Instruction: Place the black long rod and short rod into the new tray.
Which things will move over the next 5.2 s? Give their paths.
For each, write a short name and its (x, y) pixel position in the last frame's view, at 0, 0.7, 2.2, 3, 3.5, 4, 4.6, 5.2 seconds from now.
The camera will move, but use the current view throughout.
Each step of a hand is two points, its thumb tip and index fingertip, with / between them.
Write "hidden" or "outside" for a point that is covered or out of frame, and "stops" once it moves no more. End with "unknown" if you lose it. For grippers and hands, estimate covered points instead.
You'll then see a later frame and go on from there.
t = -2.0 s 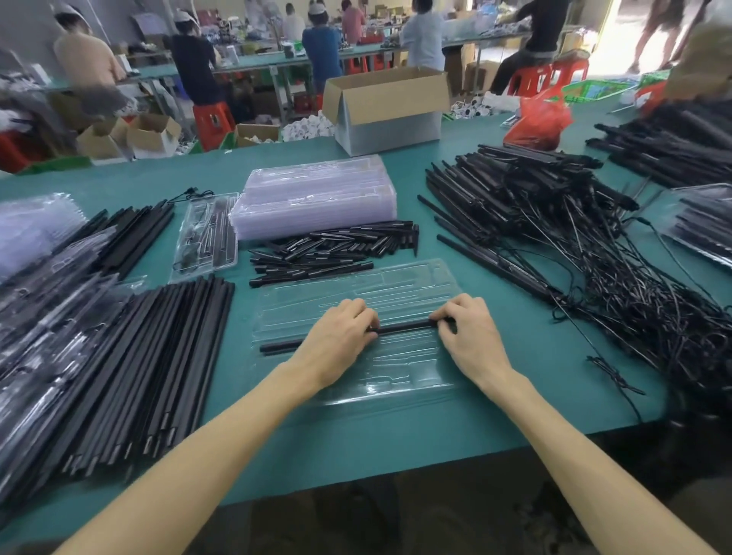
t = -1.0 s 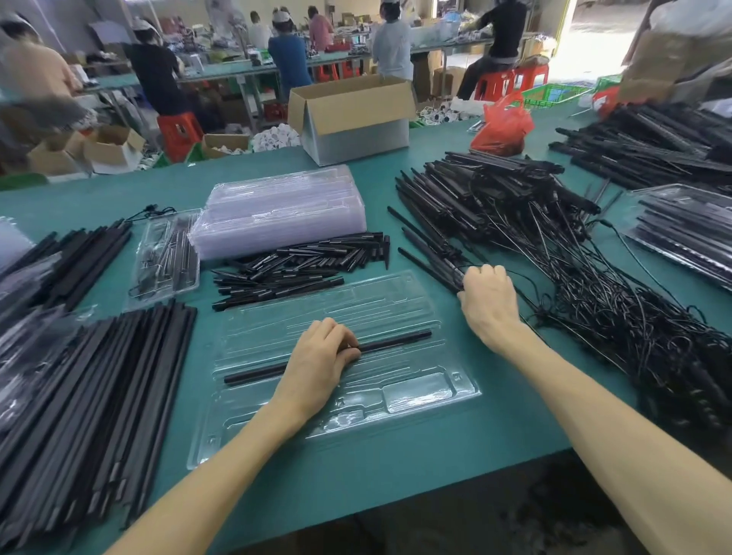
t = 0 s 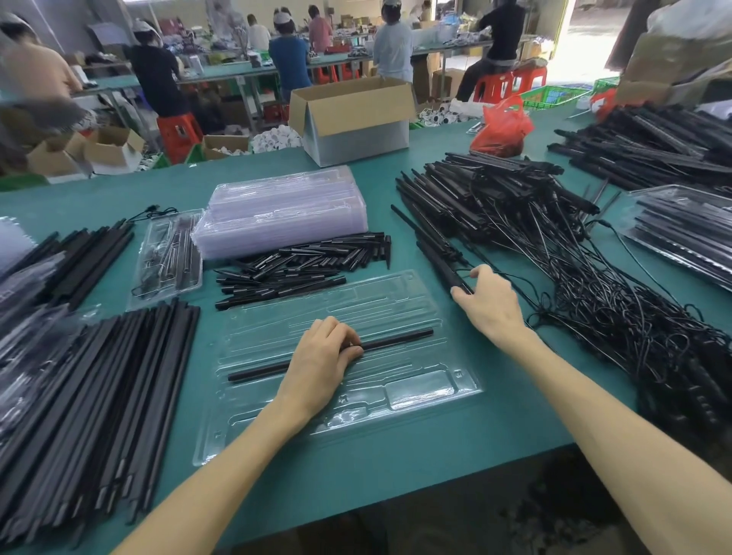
short pointed black rod: (428, 270) (428, 270) (439, 279) (368, 360) (372, 379) (375, 374) stops
black LED rod assembly with cable: (460, 281) (470, 259) (480, 291) (472, 300) (472, 300) (472, 300) (469, 296) (463, 287)
left hand: (360, 348)/(356, 343) (360, 349)/(355, 345) (359, 348)/(355, 345) (334, 324)/(344, 333) (357, 340)/(352, 345) (381, 367)/(363, 345) (374, 364)/(364, 344) (375, 358)/(364, 345)
right hand: (456, 286)/(473, 278) (466, 257)/(467, 271) (448, 290)/(454, 285) (401, 355)/(396, 349) (398, 371)/(396, 362) (395, 365)/(393, 367) (463, 309)/(477, 293) (468, 297)/(471, 305)

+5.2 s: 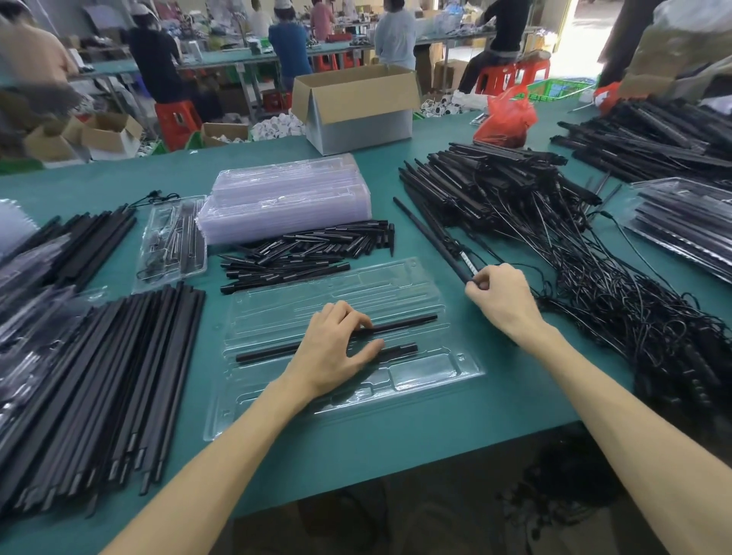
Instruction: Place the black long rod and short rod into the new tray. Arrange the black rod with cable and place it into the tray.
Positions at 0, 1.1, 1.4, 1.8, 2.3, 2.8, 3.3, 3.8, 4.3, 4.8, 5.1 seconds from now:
black LED rod assembly with cable: (469, 272) (395, 285) (347, 255) (322, 273) (347, 253) (373, 224) (420, 231) (498, 211) (489, 233) stops
black LED rod assembly with cable: (429, 223) (429, 223) (429, 223) (429, 223) (429, 223) (429, 223) (429, 223) (429, 223) (428, 224) (409, 221) (358, 229)
left hand: (381, 340)/(371, 328) (390, 308)/(394, 321) (335, 298)/(347, 298) (340, 277)/(357, 281) (358, 260)/(370, 264) (378, 237)/(385, 243) (397, 271)/(407, 272) (353, 304)/(364, 300) (352, 308)/(362, 304) (355, 306)/(364, 302) (346, 266)/(369, 273)
right hand: (473, 283)/(475, 291) (409, 296)/(408, 287) (427, 299)/(428, 297) (397, 303)/(395, 319) (391, 319)/(409, 335) (413, 280)/(415, 293) (431, 256)/(434, 256) (521, 249)/(536, 242) (425, 263)/(446, 254) (409, 239)/(408, 247) (367, 262)/(368, 250)

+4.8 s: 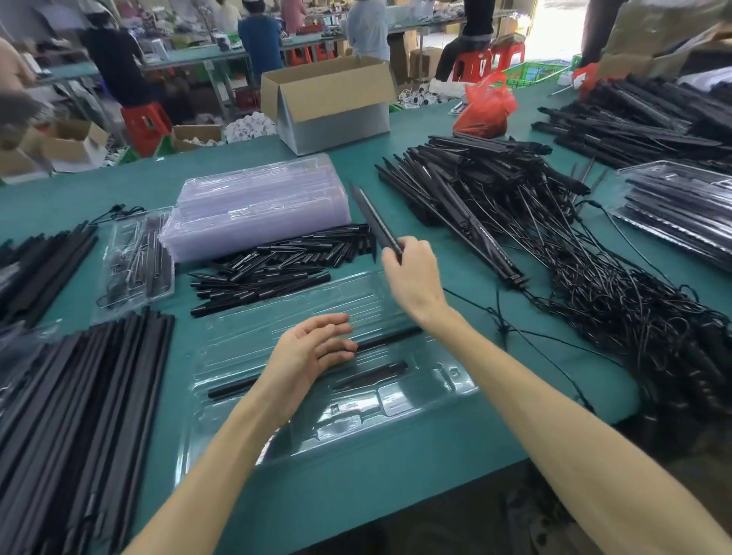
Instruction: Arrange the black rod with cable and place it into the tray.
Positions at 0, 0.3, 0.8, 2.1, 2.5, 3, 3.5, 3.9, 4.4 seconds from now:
black LED rod assembly with cable: (385, 237) (327, 251) (272, 277) (295, 292) (285, 278) (297, 294) (333, 301) stops
left hand: (336, 325)/(347, 320) (322, 285)/(348, 289) (294, 275)/(308, 270) (331, 281)/(339, 278) (332, 270)/(324, 265) (335, 288)/(329, 281) (366, 312)/(362, 303) (373, 307)/(370, 294) (372, 302)/(368, 290)
right hand: (391, 247)/(390, 255) (345, 279)/(346, 264) (411, 321)/(419, 293) (346, 288)/(340, 301) (385, 329)/(388, 341) (416, 311)/(411, 316) (406, 340)/(413, 324) (419, 350)/(409, 333) (438, 425)/(449, 391)

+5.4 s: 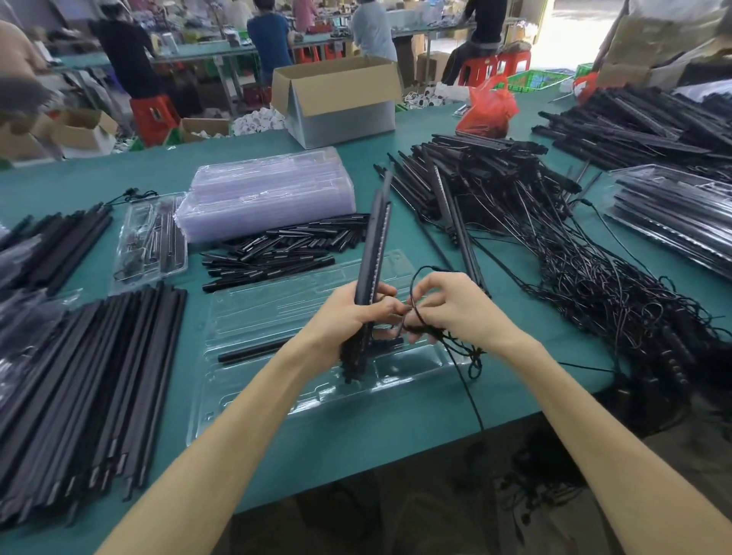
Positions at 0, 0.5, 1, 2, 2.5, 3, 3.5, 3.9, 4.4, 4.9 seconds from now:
black LED rod assembly with cable: (368, 280) (373, 279) (382, 276) (373, 278) (364, 269) (299, 260) (251, 260) (245, 262) (344, 252) (350, 301)
left hand: (396, 303)/(394, 293) (408, 308)/(400, 290) (412, 313)/(406, 291) (410, 300)/(399, 284) (400, 282)/(393, 271) (338, 262)/(324, 256) (291, 275)/(277, 267) (282, 276)/(268, 268) (361, 287)/(371, 269) (382, 279)/(389, 308)
right hand: (411, 318)/(417, 307) (403, 297)/(420, 299) (407, 298)/(424, 293) (445, 331)/(460, 343) (441, 254)/(445, 250) (434, 282)/(452, 288) (406, 310)/(417, 318) (440, 316)/(436, 320) (405, 260)/(398, 271) (381, 279)/(383, 294)

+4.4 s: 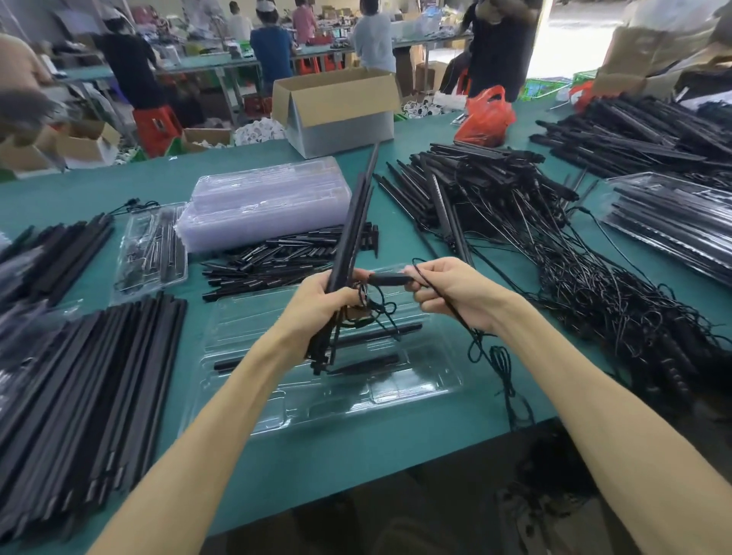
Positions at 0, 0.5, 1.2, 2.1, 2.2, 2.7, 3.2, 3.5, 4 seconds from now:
black LED rod assembly with cable: (343, 263) (349, 312) (330, 290) (335, 300) (336, 301) (336, 303) (333, 306) (331, 307) (313, 289)
left hand: (360, 298)/(370, 280) (380, 290)/(388, 318) (349, 277)/(354, 284) (355, 294)/(359, 305) (356, 294)/(359, 305) (357, 296)/(360, 305) (355, 299)/(357, 309) (352, 298)/(354, 307) (333, 283)/(335, 288)
right hand: (404, 271)/(397, 281) (380, 290)/(382, 304) (433, 327)/(421, 316) (438, 302)/(438, 309) (444, 294)/(443, 304) (451, 308)/(443, 320) (408, 314)/(418, 325) (427, 346)/(419, 325) (445, 286)/(407, 292)

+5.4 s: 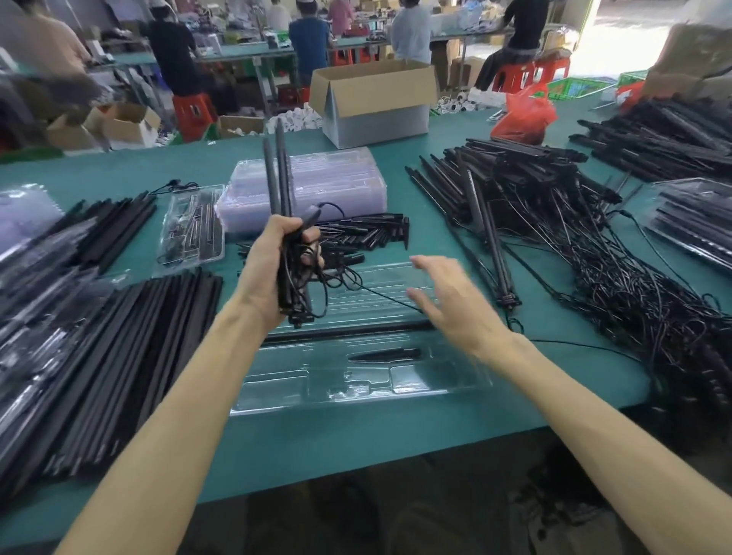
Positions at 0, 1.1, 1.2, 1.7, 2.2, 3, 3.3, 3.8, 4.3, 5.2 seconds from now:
black LED rod assembly with cable: (286, 229) (329, 287) (339, 271) (345, 312) (377, 334) (360, 351) (355, 345) (363, 336) (325, 305) (380, 286)
left hand: (304, 220)/(310, 222) (348, 304)/(340, 297) (353, 308)/(346, 288) (304, 319)/(325, 294) (325, 313)/(343, 307) (307, 334)/(285, 289) (299, 332)/(283, 287) (292, 322)/(289, 306) (248, 280)/(246, 267) (289, 289)/(291, 270)
right hand: (410, 292)/(415, 258) (366, 310)/(365, 277) (363, 316)/(361, 278) (370, 315)/(364, 292) (344, 313)/(350, 271) (407, 253)/(396, 229) (394, 251)/(381, 229) (425, 254)/(399, 242) (475, 245)/(448, 241) (399, 284)/(404, 255)

